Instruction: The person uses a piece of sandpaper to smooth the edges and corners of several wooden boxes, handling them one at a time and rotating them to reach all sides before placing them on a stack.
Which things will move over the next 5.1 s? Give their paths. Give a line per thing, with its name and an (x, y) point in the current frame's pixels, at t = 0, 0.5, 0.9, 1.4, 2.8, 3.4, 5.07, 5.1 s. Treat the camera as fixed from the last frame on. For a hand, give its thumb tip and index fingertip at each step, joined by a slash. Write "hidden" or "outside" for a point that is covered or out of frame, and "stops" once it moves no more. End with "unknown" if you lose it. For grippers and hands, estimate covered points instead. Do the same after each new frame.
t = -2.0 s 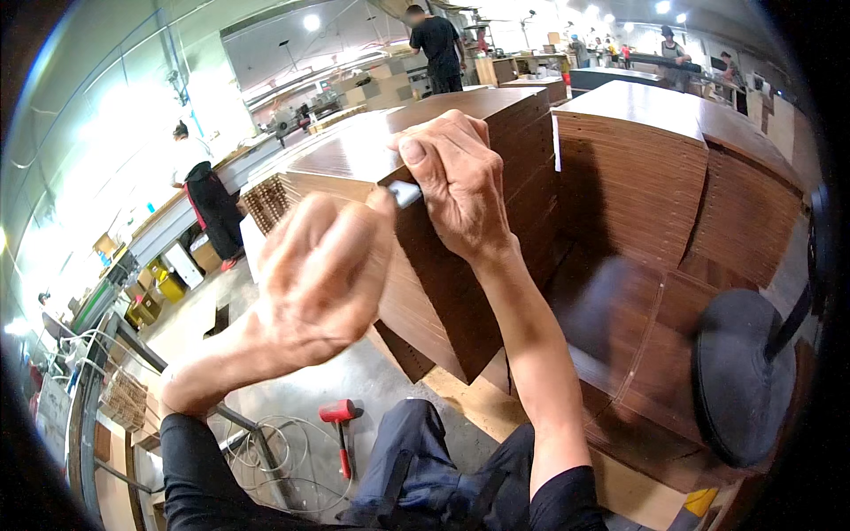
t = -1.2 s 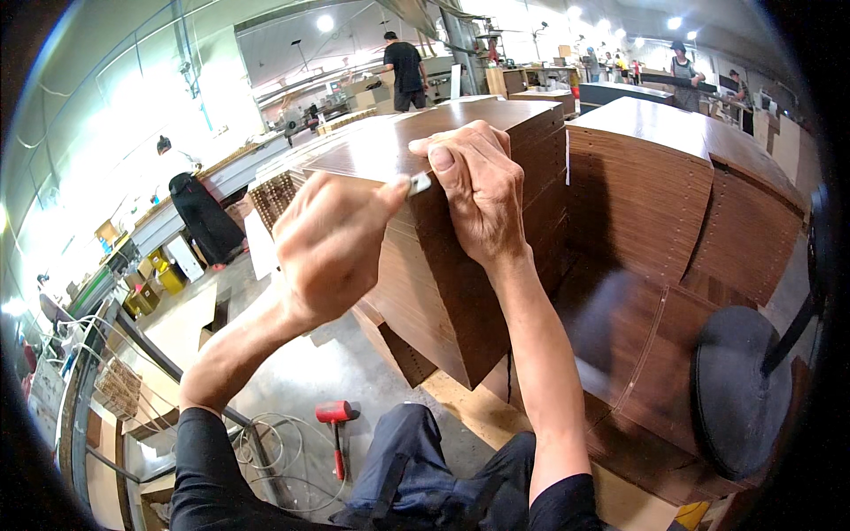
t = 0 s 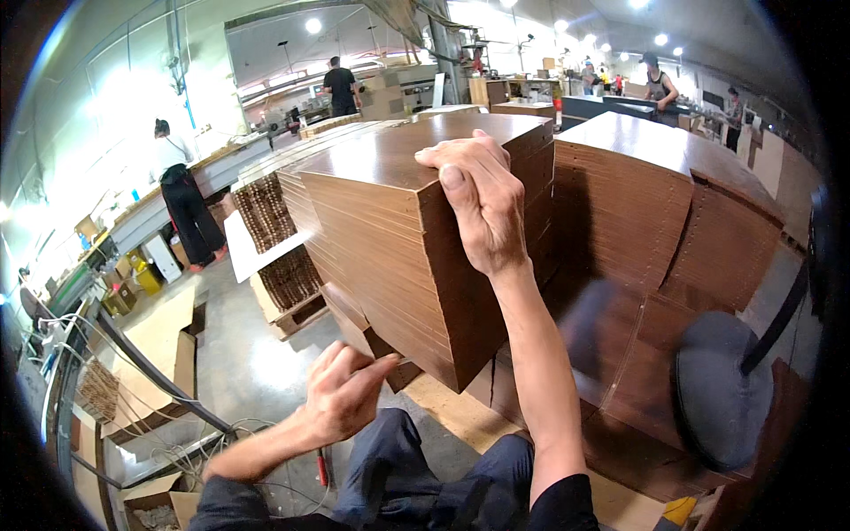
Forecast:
small flat metal blade: (402, 360) (294, 263) (290, 194) (315, 173) (315, 174) (314, 176) (441, 249) (443, 255)
left hand: (375, 372)/(392, 360) (290, 270)/(296, 262) (286, 206)/(292, 192) (314, 183)/(319, 178) (313, 185)/(317, 180) (312, 187)/(317, 182) (390, 186)/(406, 163) (390, 186)/(406, 163)
right hand: (441, 172)/(429, 158) (431, 256)/(457, 206) (420, 231)/(455, 167) (456, 214)/(493, 168) (449, 215)/(466, 170) (451, 233)/(466, 190) (469, 186)/(466, 219) (470, 193)/(466, 226)

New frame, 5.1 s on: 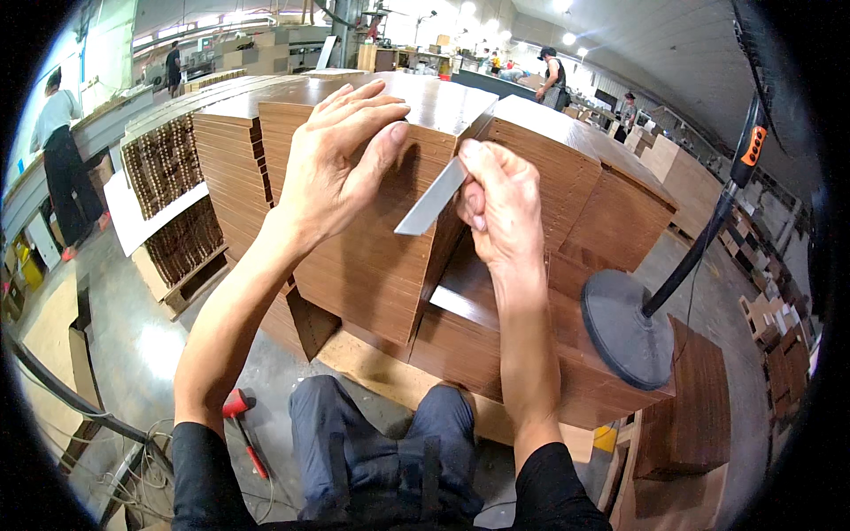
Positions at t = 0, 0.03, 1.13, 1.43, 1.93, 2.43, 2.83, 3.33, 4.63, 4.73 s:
small flat metal blade: (433, 198) (433, 204) (418, 285) (440, 244) (429, 144) (465, 136) (463, 139) (462, 211) (258, 125) (265, 115)
left hand: (399, 130)/(406, 111) (399, 130)/(407, 111) (384, 172)/(387, 119) (415, 281)/(439, 249) (405, 166)/(421, 138) (417, 154)/(449, 132) (411, 165)/(444, 134) (416, 229)/(446, 195) (255, 141)/(250, 121) (258, 129)/(256, 113)
right hand: (470, 143)/(463, 172) (467, 149)/(460, 178) (458, 244)/(452, 277) (453, 232)/(446, 264) (475, 126)/(463, 102) (470, 128)/(443, 119) (468, 127)/(443, 119) (470, 126)/(445, 118) (426, 216)/(466, 167) (421, 208)/(458, 160)

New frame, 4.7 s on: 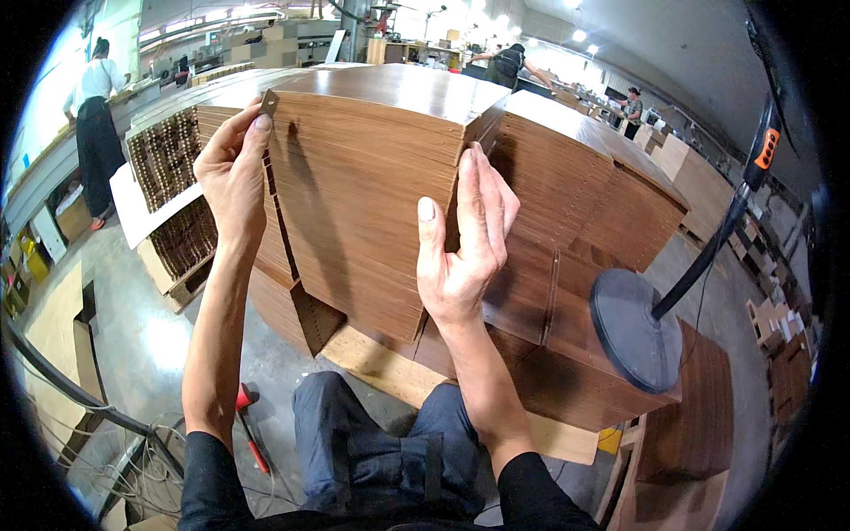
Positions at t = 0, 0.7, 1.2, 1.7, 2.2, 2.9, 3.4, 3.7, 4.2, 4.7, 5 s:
small flat metal blade: (268, 106) (269, 120) (271, 129) (265, 132) (269, 137) (467, 130) (467, 131) (464, 140) (486, 140) (481, 152) (460, 172)
left hand: (261, 121)/(259, 105) (263, 132)/(266, 120) (266, 143)/(268, 129) (259, 144)/(261, 132) (265, 148)/(267, 136) (422, 154)/(452, 125) (419, 161)/(455, 128) (410, 171)/(455, 130) (426, 168)/(475, 141) (439, 178)/(482, 160) (415, 187)/(454, 174)
right hand: (430, 204)/(469, 154) (431, 207)/(469, 164) (432, 221)/(466, 181) (443, 200)/(474, 176) (461, 199)/(471, 186) (482, 130)/(464, 109) (478, 128)/(466, 108) (476, 128)/(466, 109) (474, 130)/(464, 110) stops

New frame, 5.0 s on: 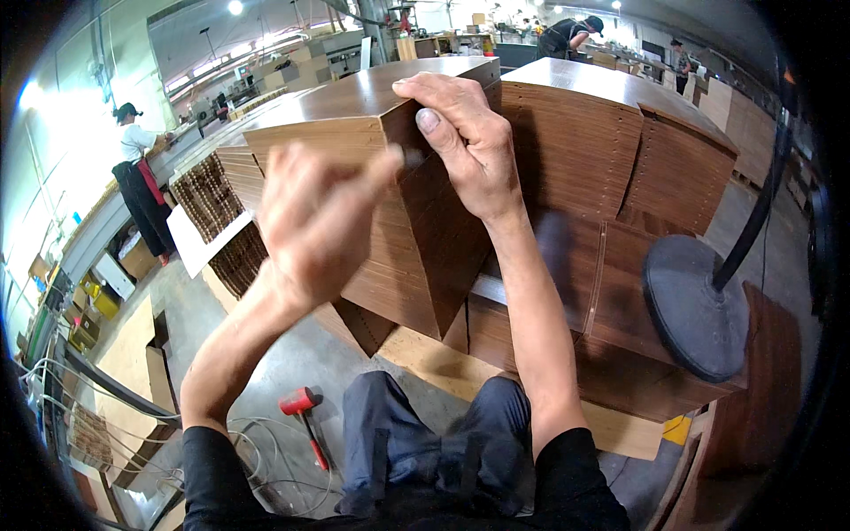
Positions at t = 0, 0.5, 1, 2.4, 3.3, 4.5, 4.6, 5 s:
small flat metal blade: (409, 158) (418, 148) (407, 353) (393, 254) (402, 202) (418, 263) (431, 310) (387, 362)
left hand: (371, 184)/(395, 164) (380, 180)/(390, 157) (391, 373)/(403, 354) (356, 261)/(384, 272) (384, 192)/(395, 205) (389, 274)/(408, 291) (410, 316)/(423, 333) (375, 367)/(383, 380)
right hand: (419, 115)/(404, 91) (428, 115)/(410, 89) (406, 120)/(437, 55) (444, 248)/(418, 272) (450, 188)/(433, 224) (444, 228)/(447, 267) (452, 283)/(453, 314) (441, 172)/(486, 90)

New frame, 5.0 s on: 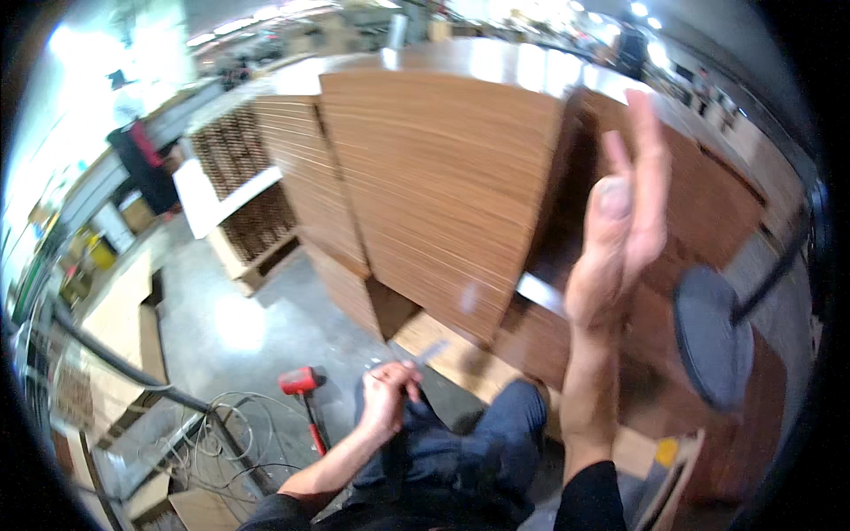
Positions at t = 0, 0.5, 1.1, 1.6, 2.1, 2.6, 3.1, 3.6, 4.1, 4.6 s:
small flat metal blade: (422, 357) (406, 374) (402, 380) (489, 344) (456, 361) (442, 369) (401, 369) (385, 361) (395, 355) (380, 400)
left hand: (409, 361)/(416, 376) (394, 382)/(402, 394) (386, 388)/(390, 400) (472, 351)/(477, 368) (441, 362)/(446, 371) (424, 385)/(412, 353) (401, 379)/(407, 370) (380, 362)/(391, 361) (396, 361)/(405, 365) (382, 407)/(387, 407)
right hand: (598, 175)/(635, 101) (520, 263)/(554, 215) (500, 339)/(509, 325) (515, 329)/(496, 350) (482, 356)/(471, 371) (469, 359)/(465, 379) (503, 371)/(502, 362) (439, 525)/(457, 464) (575, 322)/(574, 304) (582, 342)/(582, 327)

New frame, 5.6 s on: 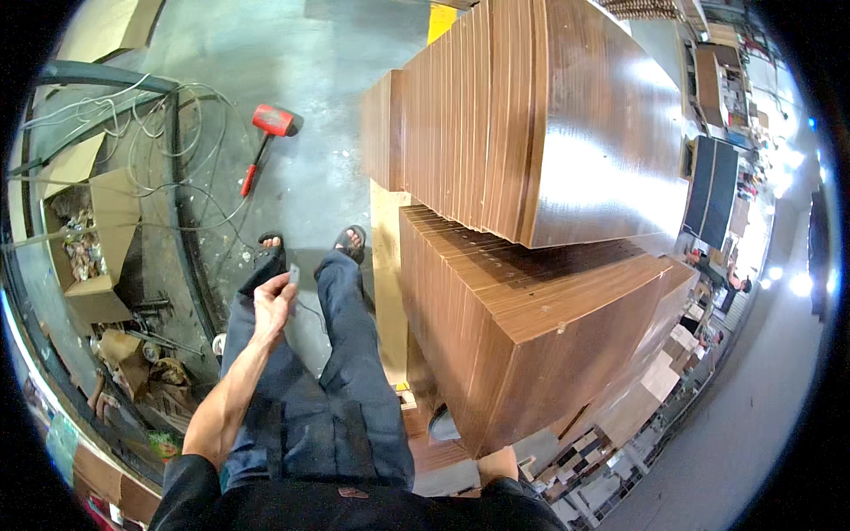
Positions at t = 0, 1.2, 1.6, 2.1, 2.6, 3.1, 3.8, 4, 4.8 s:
small flat metal blade: (294, 276) (397, 208) (399, 204) (397, 209) (402, 207) stops
left hand: (292, 285)/(294, 277) (390, 218)/(392, 209) (395, 217)/(398, 207) stops
right hand: (488, 360)/(495, 354) (619, 343)/(628, 295) (629, 347)/(636, 302) (633, 351)/(639, 305) (633, 348)/(638, 309) (632, 343)/(634, 301) (631, 348)/(640, 306) (631, 347)/(641, 304) (637, 358)/(638, 309)

